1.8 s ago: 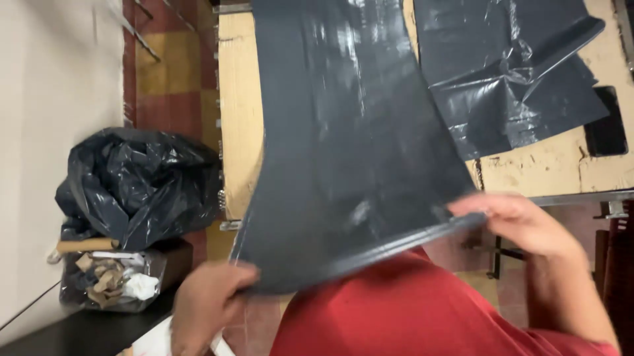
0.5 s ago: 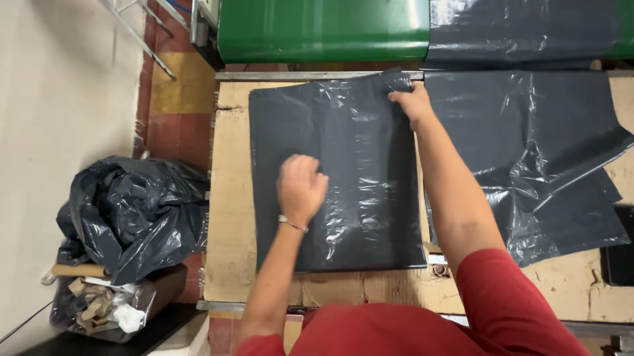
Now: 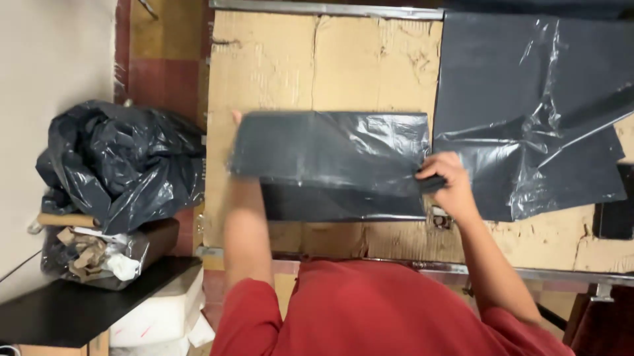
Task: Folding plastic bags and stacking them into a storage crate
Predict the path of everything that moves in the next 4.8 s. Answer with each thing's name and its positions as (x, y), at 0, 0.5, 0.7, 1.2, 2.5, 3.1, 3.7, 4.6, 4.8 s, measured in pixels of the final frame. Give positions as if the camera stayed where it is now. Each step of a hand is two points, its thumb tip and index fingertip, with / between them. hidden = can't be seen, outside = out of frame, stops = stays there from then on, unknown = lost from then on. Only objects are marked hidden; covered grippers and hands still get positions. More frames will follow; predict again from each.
black plastic bags: (332, 163) (336, 173) (339, 169) (349, 190) (310, 191) stops
black plastic bags: (530, 99) (530, 99) (530, 99) (530, 99) (524, 74) (493, 115) (486, 114) (542, 227) (551, 290)
left hand: (241, 107)/(276, 109) (268, 186)/(249, 160) (284, 225)/(282, 211) (306, 168)/(319, 187) (437, 139)/(426, 139) (390, 157)/(384, 153) (393, 171)/(385, 169) (469, 351)/(441, 317) outside
right hand: (418, 177)/(418, 174) (414, 213)/(408, 201) (352, 227)/(345, 202) (357, 240)/(355, 242) outside (601, 191)/(600, 181) (549, 204)/(552, 206) outside outside

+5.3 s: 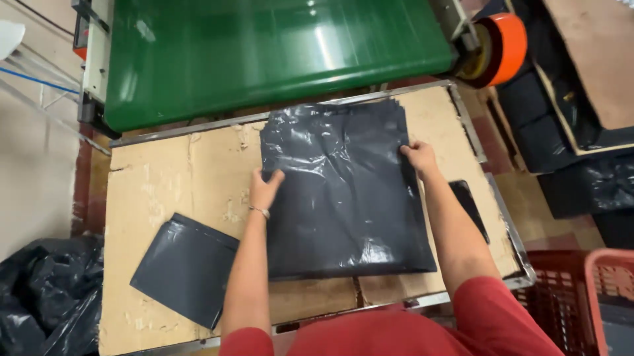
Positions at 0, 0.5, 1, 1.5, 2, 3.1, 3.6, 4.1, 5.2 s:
black plastic bags: (186, 270) (186, 270) (186, 270) (186, 270) (186, 270) (186, 270) (186, 270) (186, 270) (191, 302)
black plastic bags: (345, 188) (343, 184) (351, 203) (345, 243) (339, 243) (384, 270) (404, 253) (364, 272) (204, 297)
left hand: (278, 173)/(260, 167) (285, 179)/(271, 162) (284, 190)/(300, 185) (270, 255)/(256, 231) (260, 257)/(270, 258) (378, 293)/(369, 289) (367, 235)/(350, 225) (292, 308)/(284, 299) (180, 278)/(174, 266)
right hand: (401, 148)/(407, 149) (385, 150)/(402, 146) (414, 188)/(417, 178) (427, 259)/(417, 240) (422, 262)/(415, 254) (369, 336)/(361, 318) (417, 290)/(414, 286) (378, 283)/(386, 281) (223, 303)/(246, 248)

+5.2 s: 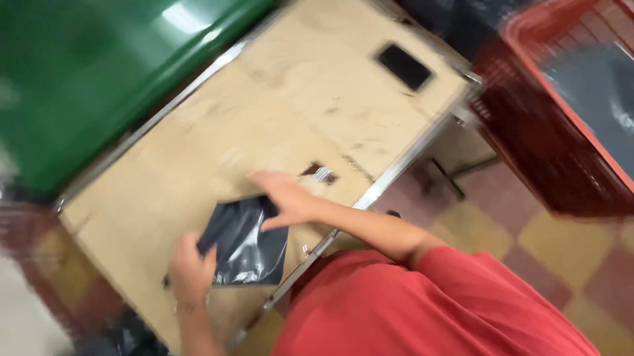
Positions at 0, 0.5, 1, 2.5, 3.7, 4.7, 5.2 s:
black plastic bags: (238, 252) (478, 138) (592, 99) hidden hidden hidden hidden
black plastic bags: (246, 240) (492, 106) (612, 89) hidden hidden hidden hidden
black plastic bags: hidden hidden hidden outside (147, 247) (151, 223) (136, 222)
left hand: (214, 245)/(201, 238) (469, 101)/(441, 47) (566, 73)/(559, 65) (250, 121)/(249, 122) (228, 333)/(236, 324) (196, 292)/(196, 299) (193, 262)/(175, 263)
right hand: (265, 227)/(254, 176) (510, 134)/(521, 129) outside (353, 81)/(346, 76) (286, 213)/(281, 194) (266, 181)/(274, 167) (264, 167)/(272, 154)

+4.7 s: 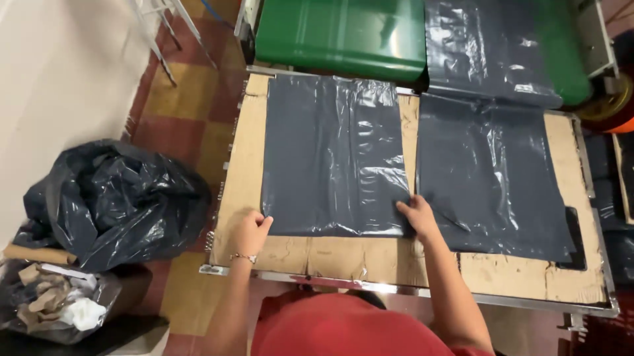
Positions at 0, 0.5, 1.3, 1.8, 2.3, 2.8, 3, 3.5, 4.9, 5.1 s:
black plastic bags: (335, 156) (332, 149) (343, 146) (337, 178) (345, 192) (346, 201) (350, 203) (357, 224) (359, 216) (359, 216)
black plastic bags: (487, 133) (487, 133) (487, 133) (487, 133) (487, 133) (487, 133) (487, 133) (487, 133) (541, 171) (609, 212)
left hand: (272, 219)/(263, 223) (296, 199)/(286, 187) (357, 182)/(351, 164) (262, 142)/(276, 147) (306, 181)/(294, 155) (309, 250)/(299, 209) (292, 254)/(288, 253) (299, 203)/(293, 209) (488, 218)/(511, 214) (538, 261)/(569, 266)
right hand: (392, 202)/(402, 199) (400, 192)/(413, 189) (379, 99)/(388, 97) (405, 209)/(401, 203) (382, 226)/(383, 204) (381, 195)/(395, 172) (324, 261)/(330, 225) (376, 246)/(366, 248) (484, 263)/(484, 259) (581, 299)/(576, 291)

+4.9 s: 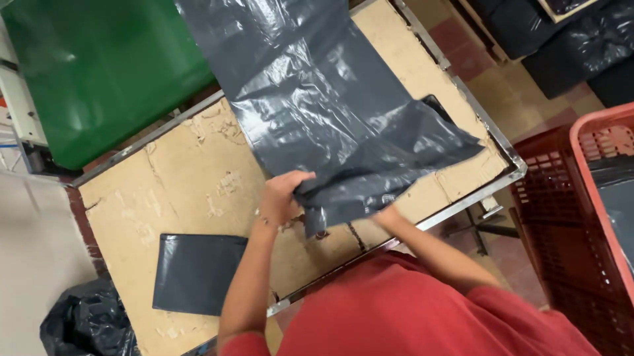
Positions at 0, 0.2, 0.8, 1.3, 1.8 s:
black plastic bags: (317, 114) (332, 154) (312, 142) (312, 145) (310, 137)
left hand: (305, 189)/(315, 176) (299, 246)/(321, 235) (203, 133)/(225, 136) (247, 149)/(227, 149) (331, 148)/(312, 126)
right hand: (347, 217)/(349, 210) (408, 217)/(406, 208) (370, 68)/(373, 69) (347, 76)/(364, 63) (348, 81)/(361, 65)

